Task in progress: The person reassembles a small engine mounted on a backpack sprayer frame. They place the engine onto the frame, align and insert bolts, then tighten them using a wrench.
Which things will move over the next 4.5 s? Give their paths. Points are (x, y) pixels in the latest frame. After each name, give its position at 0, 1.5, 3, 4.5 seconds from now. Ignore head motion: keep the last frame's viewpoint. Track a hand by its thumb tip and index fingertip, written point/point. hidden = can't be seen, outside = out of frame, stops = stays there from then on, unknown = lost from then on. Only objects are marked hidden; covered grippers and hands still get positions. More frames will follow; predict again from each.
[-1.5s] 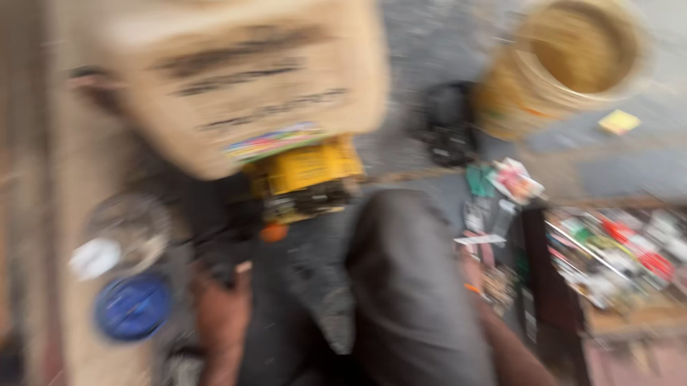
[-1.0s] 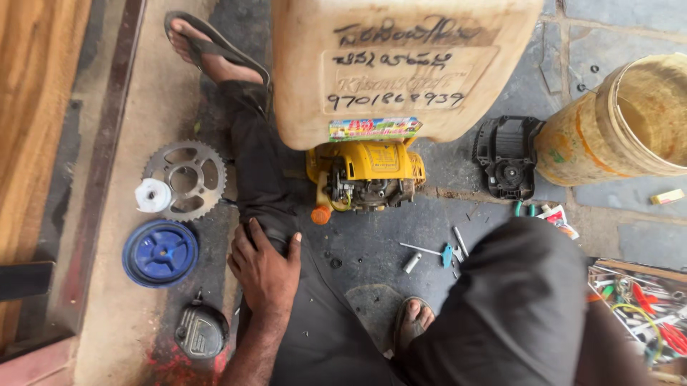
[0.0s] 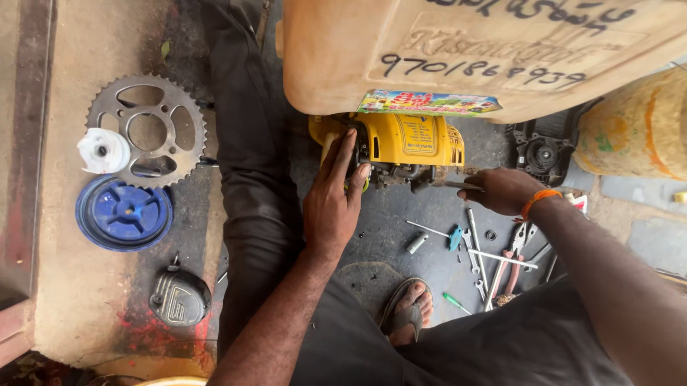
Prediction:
left hand: (369, 166)/(351, 131) (353, 213)/(328, 179) (342, 206)/(330, 195) (403, 222)/(336, 169)
right hand: (443, 194)/(453, 192) (533, 284)/(528, 277) (405, 207)/(384, 222) (397, 204)/(388, 213)

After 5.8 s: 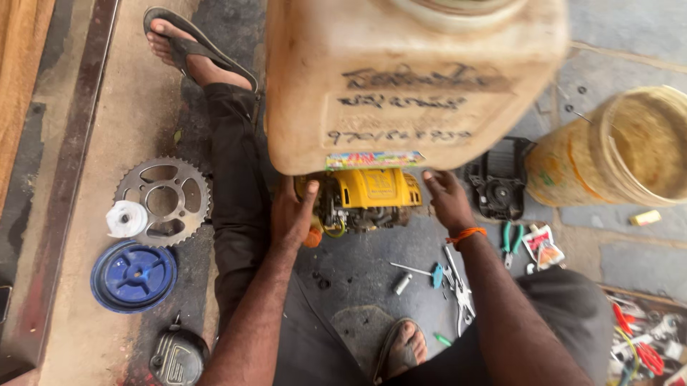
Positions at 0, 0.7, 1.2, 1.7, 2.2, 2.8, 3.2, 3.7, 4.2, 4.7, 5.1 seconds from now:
backpack sprayer with beige tank and engine: (381, 139) (386, 141) (368, 171) (348, 147) (346, 147) (345, 139) stops
black engine cover with recoil starter: (497, 180) (497, 180) (497, 180) (497, 180) (497, 180) (497, 180) (499, 170) (527, 158) (391, 269) (384, 294) (396, 313)
left hand: (322, 170)/(295, 144) (321, 162)/(308, 148) (307, 189)/(289, 189) (306, 183)/(291, 197) (292, 206)/(279, 200) (274, 279)/(218, 256) (274, 276)/(218, 251) (264, 258)/(227, 245) (330, 313)/(339, 271) (330, 353)/(338, 305) (303, 350)/(333, 312)
right hand: (422, 162)/(426, 157) (414, 147)/(403, 150) (433, 181)/(416, 186) (417, 163)/(404, 160) (515, 156)/(500, 154) (485, 203)/(544, 195) (467, 195)/(540, 170) (508, 209)/(583, 174) (411, 374)/(518, 295) outside/(505, 330) (542, 359)/(434, 328)

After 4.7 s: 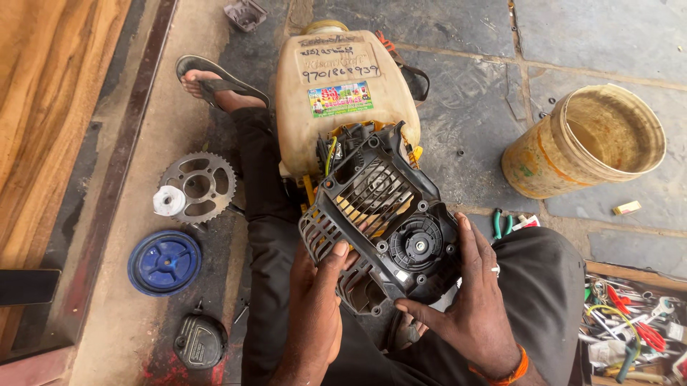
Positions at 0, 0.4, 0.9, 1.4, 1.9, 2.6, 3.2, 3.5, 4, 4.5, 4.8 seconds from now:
black engine cover with recoil starter: (381, 220) (391, 237) (396, 245) (479, 175) (389, 149) (380, 152) stops
left hand: (339, 245)/(344, 223) (318, 245)/(340, 230) (323, 245)/(349, 228) (329, 227)/(338, 215) (325, 235)/(309, 223) (332, 229)/(312, 221) stops
right hand: (403, 310)/(470, 220) (504, 248)/(421, 241) (501, 262)/(407, 263) (513, 259)/(486, 203) (369, 201)/(420, 142) (357, 199)/(404, 144) (355, 197)/(405, 144) (357, 195)/(406, 142) (355, 197)/(405, 145) stops

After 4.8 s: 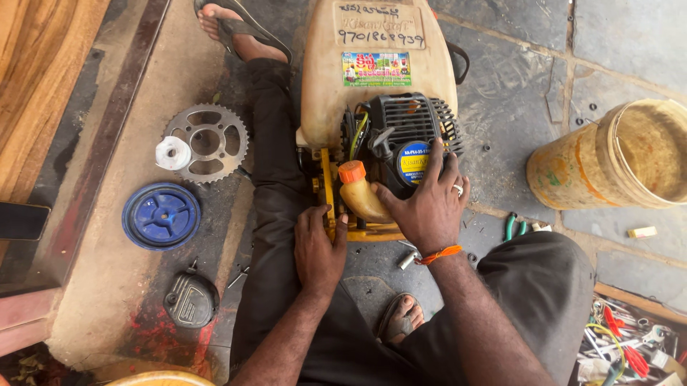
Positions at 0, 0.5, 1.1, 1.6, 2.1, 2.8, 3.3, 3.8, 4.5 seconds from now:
black engine cover with recoil starter: (413, 145) (408, 144) (409, 152) (409, 152) (410, 148) (408, 151) (411, 150) (410, 155) (405, 156)
left hand: (346, 218)/(326, 206) (344, 222)/(325, 209) (346, 219)/(328, 207) (375, 193)/(326, 166) (391, 170)/(340, 144) (383, 193)/(350, 174) (340, 138)/(328, 130) (358, 95)/(361, 99) (354, 106)/(354, 97)
right hand: (375, 189)/(444, 139) (376, 190)/(443, 143) (428, 167)/(453, 144) (450, 171)/(459, 161) (414, 176)/(445, 150) (420, 183)/(444, 145) (438, 137)/(458, 114) (416, 100)/(423, 90) (406, 87)/(405, 91)

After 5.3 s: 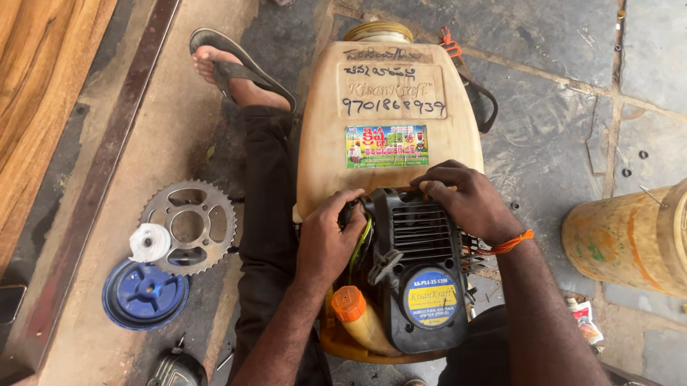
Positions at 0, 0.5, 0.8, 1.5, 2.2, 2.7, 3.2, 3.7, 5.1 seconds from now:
black engine cover with recoil starter: (421, 268) (421, 269) (420, 270) (412, 270) (408, 268) (408, 256) (411, 259) (403, 257) (426, 280)
left hand: (360, 208)/(359, 190) (360, 208)/(361, 192) (380, 195)/(374, 188) (386, 186)/(380, 184) (388, 188)/(378, 188) (434, 190)/(419, 171) (428, 201)/(436, 169) (388, 213)/(367, 188) (407, 337)/(373, 257)
right hand: (425, 186)/(418, 183) (419, 189)/(417, 185) (417, 188)/(417, 187) (412, 190)/(411, 183) (405, 177)/(409, 178) (426, 170)/(420, 182) (430, 170)/(423, 172) (446, 201)/(441, 192) (458, 287)/(461, 235)

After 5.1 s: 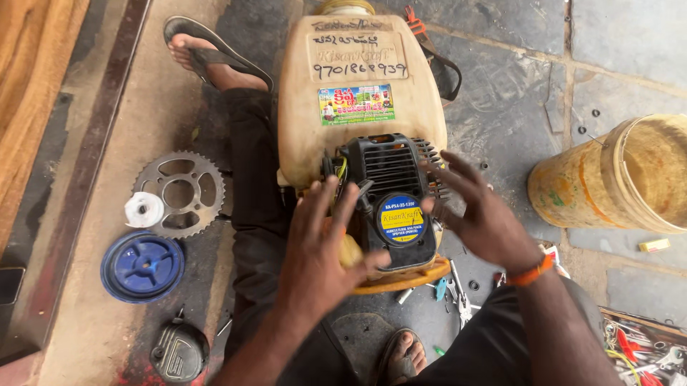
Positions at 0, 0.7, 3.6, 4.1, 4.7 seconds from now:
black engine cover with recoil starter: (395, 202) (393, 196) (413, 180) stops
left hand: (383, 255)/(346, 186) (395, 277)/(361, 196) (225, 278)/(219, 266) (220, 282)/(221, 276) (242, 285)/(239, 278)
right hand: (426, 209)/(425, 163) (402, 254)/(394, 185) unknown

